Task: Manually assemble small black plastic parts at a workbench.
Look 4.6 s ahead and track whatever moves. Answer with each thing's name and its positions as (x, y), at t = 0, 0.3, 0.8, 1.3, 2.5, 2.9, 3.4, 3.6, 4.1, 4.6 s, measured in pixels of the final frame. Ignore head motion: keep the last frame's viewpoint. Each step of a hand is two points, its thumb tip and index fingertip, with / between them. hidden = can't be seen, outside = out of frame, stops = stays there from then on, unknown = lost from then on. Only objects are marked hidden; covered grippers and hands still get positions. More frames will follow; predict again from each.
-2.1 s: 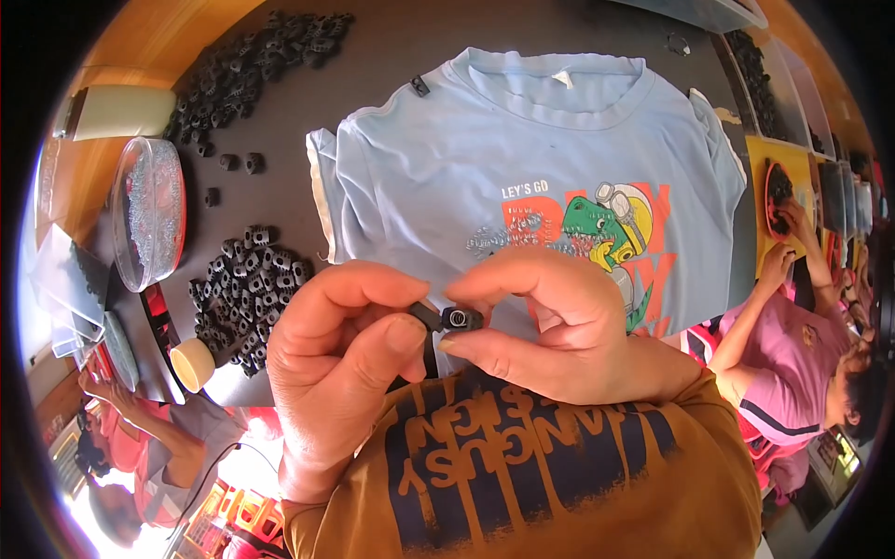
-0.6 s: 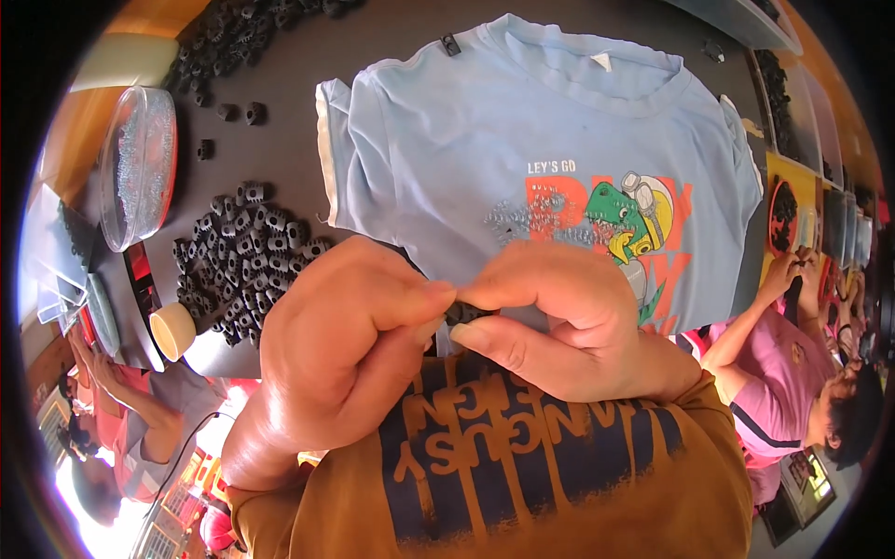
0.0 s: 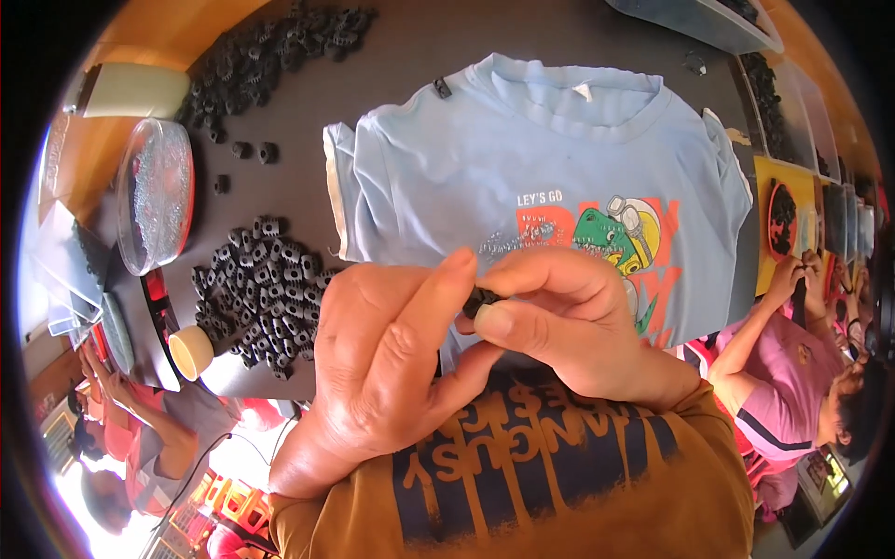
black plastic plunger: (471, 306) (472, 305) (475, 286) hidden hidden hidden hidden hidden hidden hidden
left hand: (464, 317)/(462, 249) (458, 306)/(458, 242) (460, 294)/(474, 244) outside (432, 293)/(416, 291) (434, 291)/(425, 280) (434, 300)/(428, 290) (427, 302)/(422, 294) (426, 318)/(420, 314) (423, 328)/(414, 338)
right hand: (491, 325)/(477, 306) (500, 319)/(488, 310) (499, 293)/(477, 293) (476, 275)/(441, 280) (482, 192)/(478, 173) (476, 189)/(480, 173) (475, 203)/(481, 193) (465, 219)/(468, 207) (459, 225)/(460, 211) (457, 244)/(452, 234)

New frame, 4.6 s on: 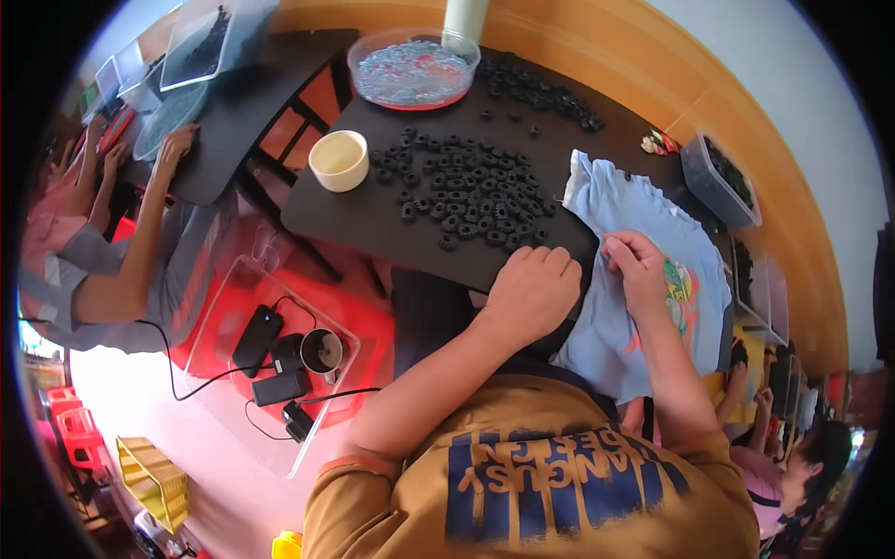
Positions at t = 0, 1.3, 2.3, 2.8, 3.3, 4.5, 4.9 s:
black plastic cord lock housing: hidden (621, 255) (607, 316) (668, 278) (682, 198) (648, 239) (644, 244)
left hand: (570, 281)/(563, 284) (618, 268)/(617, 224) (593, 281)/(603, 269) (613, 253)/(619, 251) (609, 250)/(619, 244) (639, 230)/(642, 210) (631, 232)/(640, 214)
right hand: (611, 241)/(604, 240) (631, 264)/(625, 241) (602, 330)/(619, 300) (663, 288)/(673, 266) (687, 207)/(682, 197) (650, 252)/(655, 233) (646, 259)/(652, 238)

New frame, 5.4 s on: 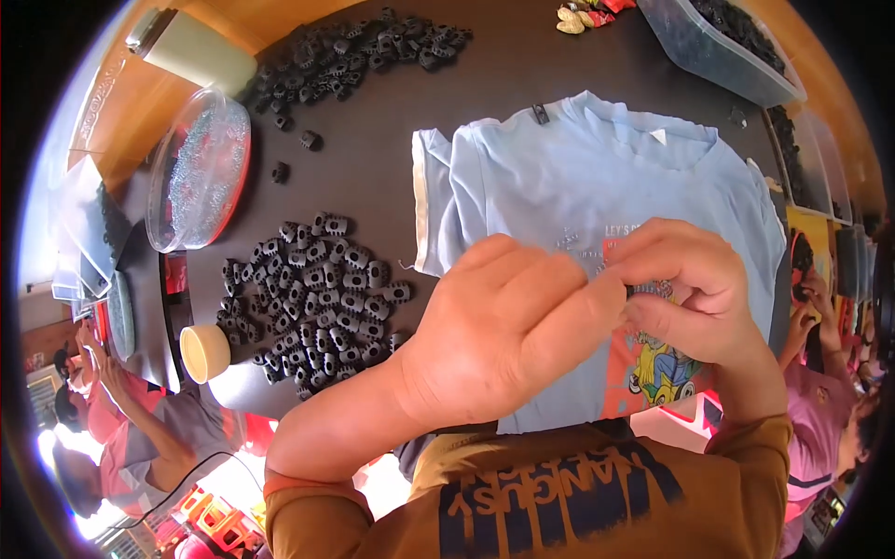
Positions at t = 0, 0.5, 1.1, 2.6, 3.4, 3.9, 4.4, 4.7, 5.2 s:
black plastic cord lock housing: (629, 291) (646, 217) (629, 233) (608, 286) (591, 276) (595, 276) (642, 198) hidden hidden
small metal spring: (613, 248) (640, 216) (622, 232) (598, 286) hidden hidden hidden hidden hidden
black plastic plunger: hidden hidden (341, 81) (581, 278) (570, 269) (582, 267) (631, 188) hidden hidden
left hand: (584, 316)/(607, 286) (442, 132)/(432, 124) (328, 95)/(335, 79) (559, 288)/(578, 258) (548, 283)/(566, 257) (569, 283)/(587, 234) (551, 287)/(561, 214) (552, 300)/(579, 266) (476, 228)/(479, 210)
right hand: (623, 312)/(618, 284) (648, 240)/(642, 214) (635, 255)/(630, 231) (617, 304)/(609, 279) (602, 290)/(599, 270) (607, 298)/(595, 284) (648, 224)/(638, 204) (728, 9)/(742, 7) (613, 188)/(610, 132)

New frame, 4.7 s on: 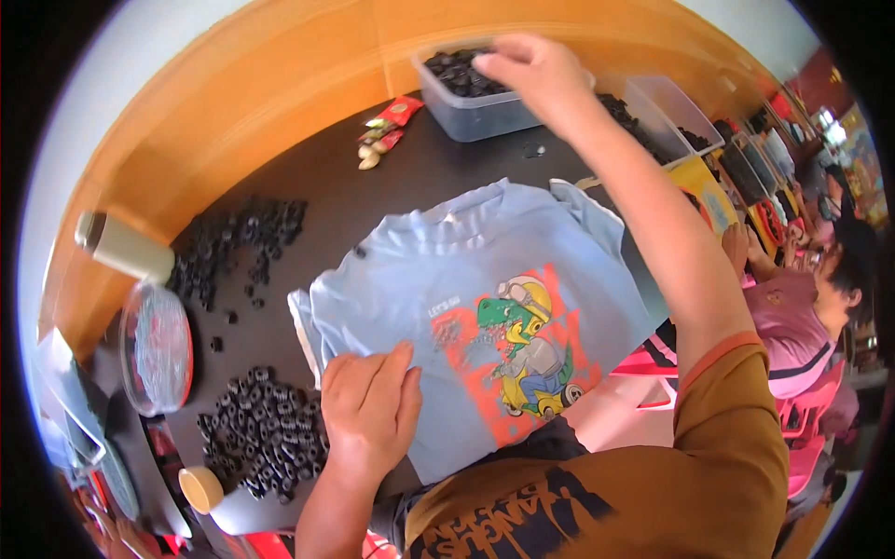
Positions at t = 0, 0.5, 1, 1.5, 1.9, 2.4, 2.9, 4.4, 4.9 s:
black plastic cord lock housing: hidden hidden hidden hidden hidden (362, 290) (391, 288) (420, 326) (415, 326)
left hand: (410, 372)/(407, 344) (341, 343)/(338, 332) (255, 303)/(253, 293) (235, 273)/(242, 269) (260, 250)/(250, 246) (348, 301)/(347, 273) (377, 298)/(381, 259) (384, 334)/(387, 334) (368, 324)/(371, 328)
right hand: (474, 70)/(497, 52) (419, 279)/(403, 241) (426, 284)/(419, 259) (424, 291)/(419, 266) (426, 297)/(419, 274) (412, 295)/(390, 285) (413, 282)/(390, 284) (422, 352)/(418, 313) (416, 353)/(421, 330)

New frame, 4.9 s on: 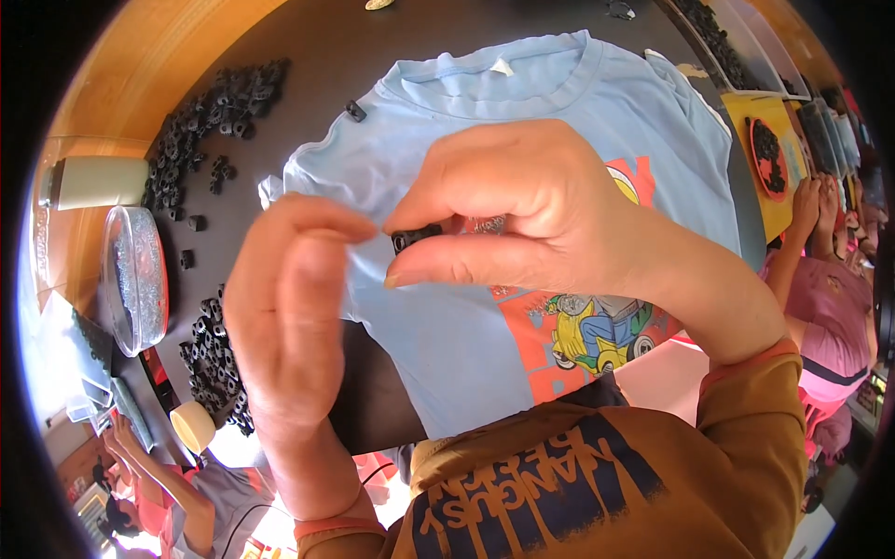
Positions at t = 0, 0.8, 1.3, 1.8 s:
black plastic cord lock housing: (415, 238) (398, 213) (393, 216) (398, 229)
small metal spring: (397, 242) (387, 216) (380, 218) (380, 234)
black plastic plunger: hidden (321, 207) (339, 220) (349, 216)
left hand: (327, 241)/(347, 239) (327, 227)/(322, 168) (310, 228)/(317, 187) (319, 224)/(332, 181)
right hand: (416, 283)/(427, 243) (405, 241)/(397, 227) (400, 244)/(400, 232) (408, 256)/(401, 229)

